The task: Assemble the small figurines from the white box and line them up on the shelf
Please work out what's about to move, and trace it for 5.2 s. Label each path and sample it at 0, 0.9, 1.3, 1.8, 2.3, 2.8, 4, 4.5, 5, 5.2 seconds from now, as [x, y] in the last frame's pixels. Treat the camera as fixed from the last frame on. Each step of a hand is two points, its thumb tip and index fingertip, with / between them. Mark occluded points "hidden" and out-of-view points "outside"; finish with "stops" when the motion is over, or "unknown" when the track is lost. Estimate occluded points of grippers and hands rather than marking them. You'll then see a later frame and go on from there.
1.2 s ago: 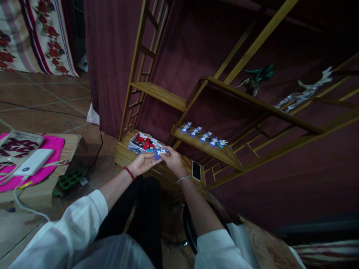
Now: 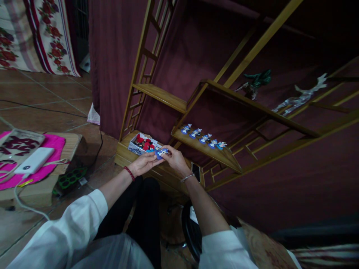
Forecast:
small white figurine on dark blue base: [161, 153] [162, 153] [163, 155] [163, 153] [166, 154] [168, 154] [168, 153] [174, 151] [185, 146] [189, 142]
left hand: [158, 157]/[161, 153] [160, 158]/[163, 154] [160, 159]/[164, 154] [160, 159]/[163, 153] [162, 157]/[166, 154] [165, 158]/[167, 153] [164, 157]/[166, 153] [170, 154]/[173, 150] [182, 149]/[184, 147] [185, 146]/[188, 144]
right hand: [163, 155]/[160, 150] [163, 156]/[160, 151] [164, 156]/[161, 150] [164, 156]/[161, 150] [165, 155]/[164, 149] [166, 154]/[169, 152] [168, 156]/[166, 147] [175, 153]/[173, 147] [186, 147]/[184, 141] [190, 143]/[189, 138]

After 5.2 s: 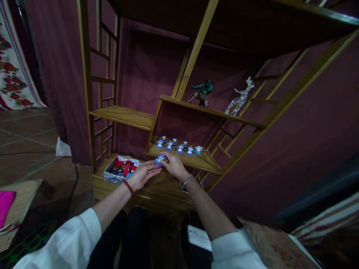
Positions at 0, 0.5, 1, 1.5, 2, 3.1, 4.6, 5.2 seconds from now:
small white figurine on dark blue base: [160, 160] [163, 151] [160, 149] stops
left hand: [156, 166]/[158, 163] [156, 161]/[160, 157] [157, 158]/[159, 145] [158, 157]/[156, 142] [162, 156]/[156, 139] [161, 154]/[157, 139] stops
right hand: [161, 161]/[159, 155] [165, 151]/[164, 145] [161, 149]/[159, 144] [161, 150]/[162, 144] [164, 147]/[161, 148] [165, 147]/[161, 151] [167, 151]/[163, 149] [166, 151]/[164, 149]

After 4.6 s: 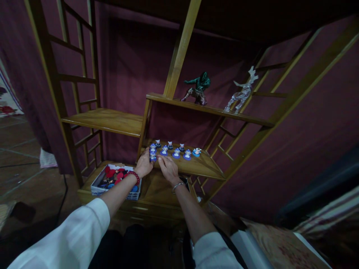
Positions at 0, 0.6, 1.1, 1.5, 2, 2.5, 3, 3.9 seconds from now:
left hand: [153, 161]/[149, 147] [152, 161]/[150, 147] [143, 177]/[148, 161] [143, 185]/[147, 169] [130, 198]/[129, 190] [115, 205]/[121, 191] [111, 210]/[121, 191] [118, 187]/[121, 185]
right hand: [160, 158]/[156, 157] [159, 159]/[157, 156] [160, 170]/[159, 161] [154, 181]/[157, 165] [133, 199]/[131, 188] [126, 193]/[123, 188] [130, 186]/[128, 186] [130, 186]/[130, 180]

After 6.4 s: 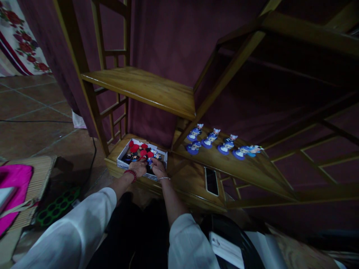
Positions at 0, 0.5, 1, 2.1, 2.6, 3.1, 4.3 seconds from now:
left hand: [144, 168]/[148, 166] [145, 167]/[149, 165] [144, 167]/[148, 160] [144, 167]/[147, 158] [143, 167]/[147, 161] [147, 165]/[152, 161] [146, 156]/[149, 155]

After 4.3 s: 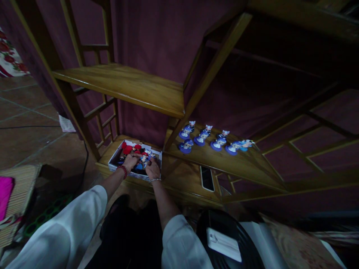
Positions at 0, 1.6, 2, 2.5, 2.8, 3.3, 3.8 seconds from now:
small white figurine with dark markings: [146, 160] [148, 162] [148, 162] [149, 161] [151, 162] [152, 170] [155, 192]
light blue round figurine base: hidden hidden hidden hidden hidden [144, 171] [143, 193]
right hand: [149, 162]/[150, 158] [147, 163]/[149, 161] [148, 162]/[149, 161] [147, 163]/[148, 161] [150, 162]/[150, 158] [150, 173]/[151, 169] [152, 197]/[153, 188]

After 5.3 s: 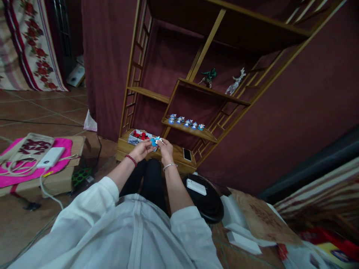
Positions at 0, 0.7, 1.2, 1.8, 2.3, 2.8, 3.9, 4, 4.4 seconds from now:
right hand: [158, 141]/[159, 139] [157, 143]/[159, 140] [156, 146]/[158, 143] [156, 146]/[157, 144] [154, 146]/[155, 144] [153, 145]/[152, 142] stops

